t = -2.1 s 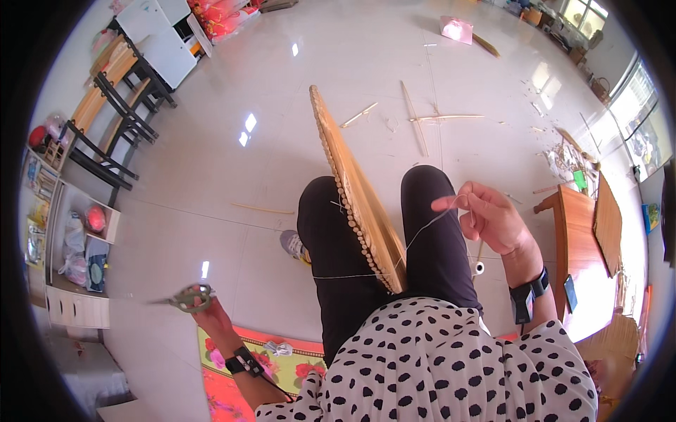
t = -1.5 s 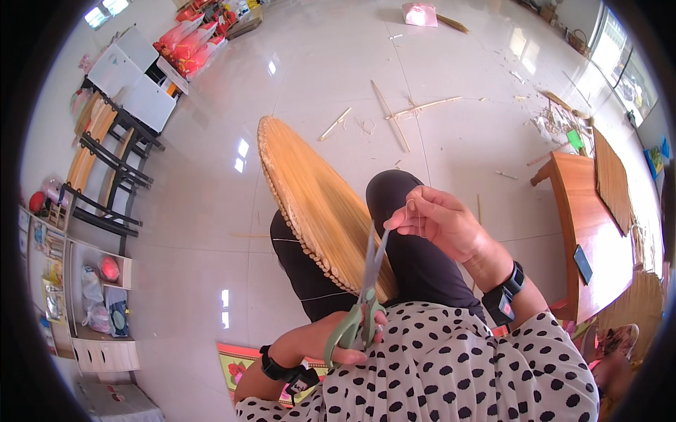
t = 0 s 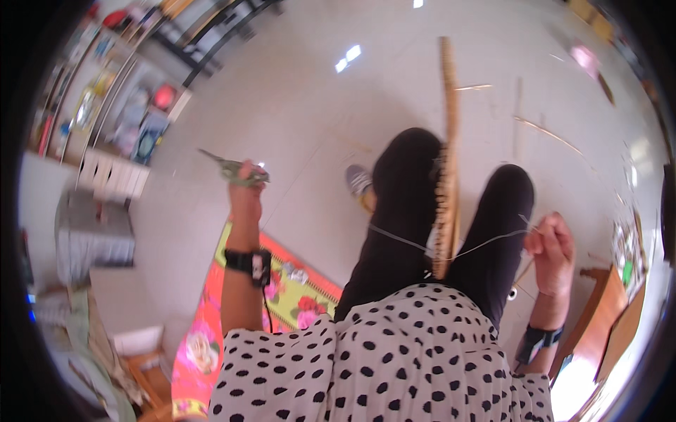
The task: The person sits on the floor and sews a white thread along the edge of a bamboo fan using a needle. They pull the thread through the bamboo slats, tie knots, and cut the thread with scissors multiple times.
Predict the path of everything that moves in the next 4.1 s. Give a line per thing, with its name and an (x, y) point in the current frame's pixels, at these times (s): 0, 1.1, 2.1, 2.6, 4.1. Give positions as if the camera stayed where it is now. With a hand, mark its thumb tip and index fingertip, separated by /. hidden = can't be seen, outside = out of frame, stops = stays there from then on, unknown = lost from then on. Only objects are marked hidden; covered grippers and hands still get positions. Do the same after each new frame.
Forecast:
white thread: (486, 243) (477, 247) (468, 256) (481, 239) (499, 238)
sewing needle: hidden (301, 154) (410, 156) (475, 231) hidden
left hand: (248, 167)/(251, 168) (307, 159)/(305, 151) (412, 160)/(415, 155) (465, 229)/(471, 224) (494, 245)/(493, 240)
right hand: (546, 224)/(541, 225) (529, 230)/(524, 238) (500, 243)/(503, 247) (467, 237)/(467, 227) (504, 246)/(509, 239)

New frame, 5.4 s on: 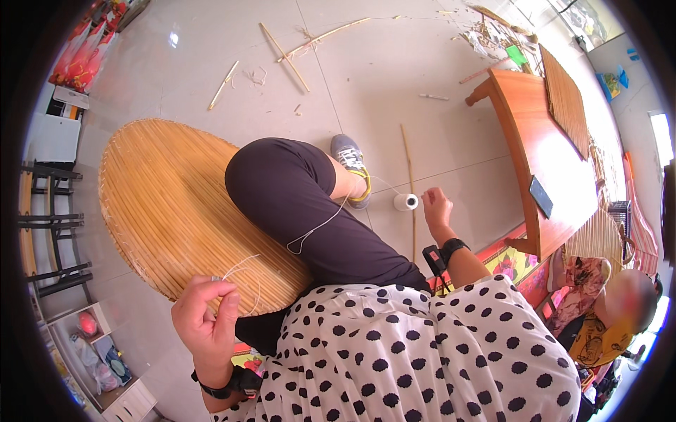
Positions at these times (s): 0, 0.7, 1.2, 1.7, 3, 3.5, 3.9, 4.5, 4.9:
round bamboo fan: (190, 216) (190, 216) (190, 216) (190, 216) (190, 216) (190, 216) (190, 216) (186, 209) (200, 188)
white thread: (242, 265) (242, 268) (244, 268) (244, 269) (198, 319) (202, 321) (204, 304) (229, 290) (233, 268)
sewing needle: (219, 279) (217, 282) (217, 282) (219, 285) (176, 335) hidden hidden hidden hidden
left hand: (236, 293)/(227, 288) (233, 294)/(227, 291) (234, 296)/(226, 291) (236, 297)/(228, 294) (184, 340)/(171, 328) (193, 329)/(169, 308) (201, 306)/(194, 304) (191, 249)/(191, 242) (207, 223)/(207, 222)
right hand: (424, 192)/(428, 193) (422, 198)/(424, 199) (424, 200)/(426, 201) (422, 199)/(423, 201) (223, 306)/(197, 287) (218, 306)/(213, 302) (207, 294)/(203, 295) (215, 287)/(201, 228) (236, 246)/(222, 191)

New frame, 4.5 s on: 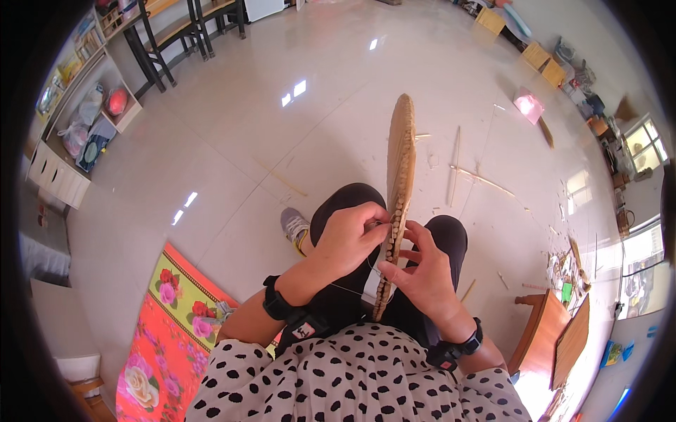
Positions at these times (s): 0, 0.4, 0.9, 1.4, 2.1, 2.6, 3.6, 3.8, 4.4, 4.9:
round bamboo fan: (398, 203) (420, 205) (423, 203) (434, 202) (435, 194) (436, 204) stops
white thread: (372, 274) (395, 267) (421, 267) (447, 240) (449, 225) (443, 226) (457, 232) (455, 236) (449, 237) (450, 233)
left hand: (387, 227)/(384, 223) (419, 231)/(415, 230) (433, 231)/(428, 231) (446, 233)/(442, 233) (449, 222)/(447, 219) (439, 201)/(441, 204) (444, 238)/(441, 237) (438, 247)/(443, 244) (440, 241)/(460, 215) (430, 231)/(439, 226)
right hand: (379, 266)/(404, 226) (411, 259)/(434, 226) (434, 269)/(452, 238) (469, 227)/(468, 228) (463, 234)/(477, 213) (465, 232)/(469, 223) (460, 239)/(466, 230) (460, 235)/(462, 234) (448, 237)/(450, 230) (457, 239)/(456, 238)

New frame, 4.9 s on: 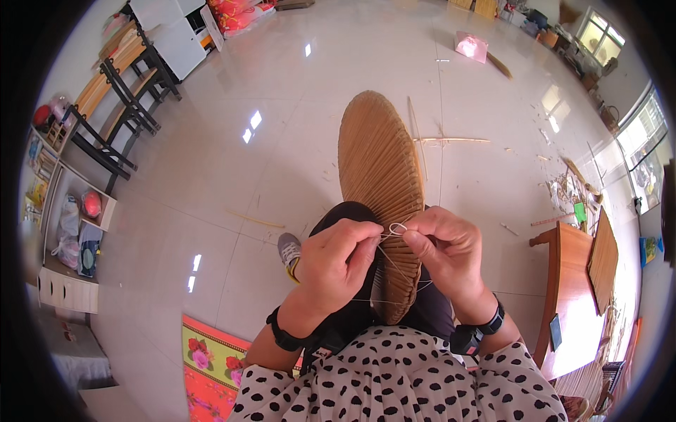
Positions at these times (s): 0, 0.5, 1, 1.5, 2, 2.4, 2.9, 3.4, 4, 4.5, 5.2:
white thread: (393, 231) (386, 249) (393, 256) (377, 255) (393, 245) (392, 246) (375, 254) (373, 252) (375, 241) (395, 228) (392, 234)
left hand: (373, 236)/(377, 229) (364, 240)/(371, 229) (374, 252)/(383, 250) (365, 250)/(366, 245) (384, 258)/(393, 232) (382, 250)/(384, 246) (358, 237)/(361, 241) (362, 232)/(362, 238) (361, 224)/(366, 229) (381, 225)/(384, 228) (375, 229)/(380, 232)
right hand: (403, 234)/(401, 233) (395, 254)/(399, 253) (393, 261)/(396, 259) (398, 254)/(400, 239) (394, 245)/(397, 241) (400, 254)/(396, 246) (418, 232)/(413, 212) (422, 216)/(420, 212) (402, 220)/(402, 217) (404, 223)/(405, 214) (422, 219)/(423, 204)

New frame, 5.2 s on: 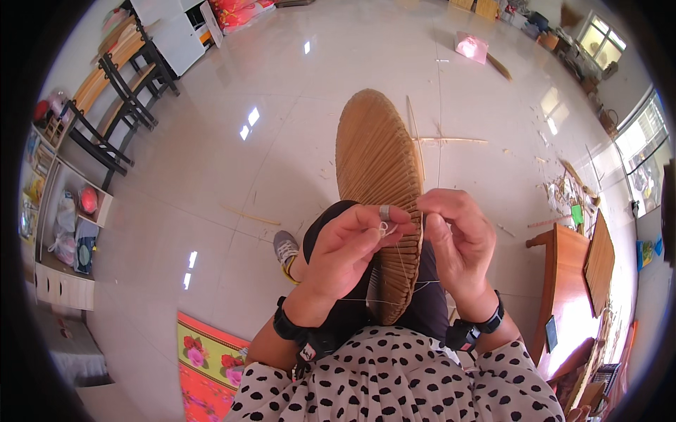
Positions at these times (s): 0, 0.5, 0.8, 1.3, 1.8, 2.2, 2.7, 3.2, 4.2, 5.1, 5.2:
white thread: (391, 234) (383, 246) (380, 236) (388, 231) (395, 226) (395, 227) (409, 217) (395, 228) (385, 234) stops
left hand: (373, 229)/(379, 232) (355, 240)/(359, 240) (365, 236)/(368, 240) (379, 232)/(380, 238) (387, 224)/(387, 232) (392, 228)/(391, 233) (395, 223)/(395, 229) (381, 242)/(379, 243) (367, 243)/(365, 245) (363, 246)/(361, 248) (363, 248)/(361, 250)
right hand: (421, 220)/(422, 205) (398, 231)/(395, 222) (398, 231)/(398, 221) (404, 229)/(399, 220) (407, 227)/(399, 211) (409, 228)/(404, 214) (438, 194)/(436, 193) (429, 188)/(425, 184) (419, 229)/(409, 213) (411, 223)/(408, 213) (414, 220)/(413, 211)

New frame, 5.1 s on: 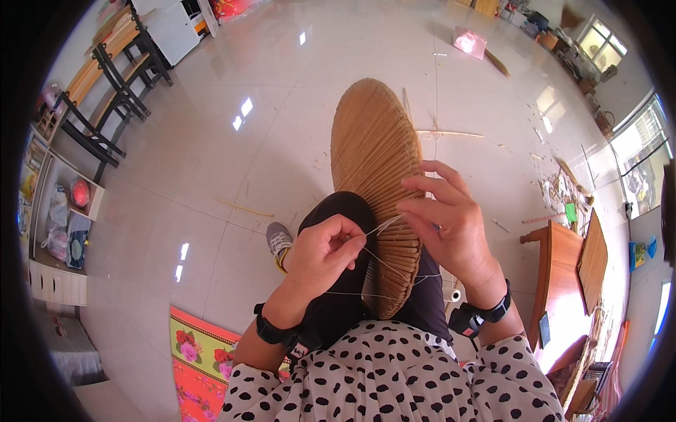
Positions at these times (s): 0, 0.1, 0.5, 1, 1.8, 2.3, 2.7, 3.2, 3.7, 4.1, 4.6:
white thread: (380, 227) (383, 226) (381, 227) (389, 228) (383, 232) (397, 222) (411, 222) (401, 218) (398, 218) (403, 218) (399, 223)
left hand: (362, 238)/(359, 241) (362, 241)/(359, 243) (357, 242)/(355, 244) (362, 253)/(371, 249) (351, 250)/(357, 250) (384, 233)/(382, 221) (401, 225)/(398, 217) (402, 209)/(400, 212) (399, 210)/(396, 214) (403, 210)/(399, 214) (401, 206)/(401, 211)
right hand: (411, 215)/(409, 205) (415, 212)/(414, 203) (423, 205)/(422, 198) (427, 199)/(431, 193) (437, 217)/(442, 203) (433, 225)/(439, 216) (438, 237)/(440, 230) (409, 238)/(419, 224) (412, 226)/(414, 226) (411, 231)/(412, 232) (408, 235)/(411, 238)

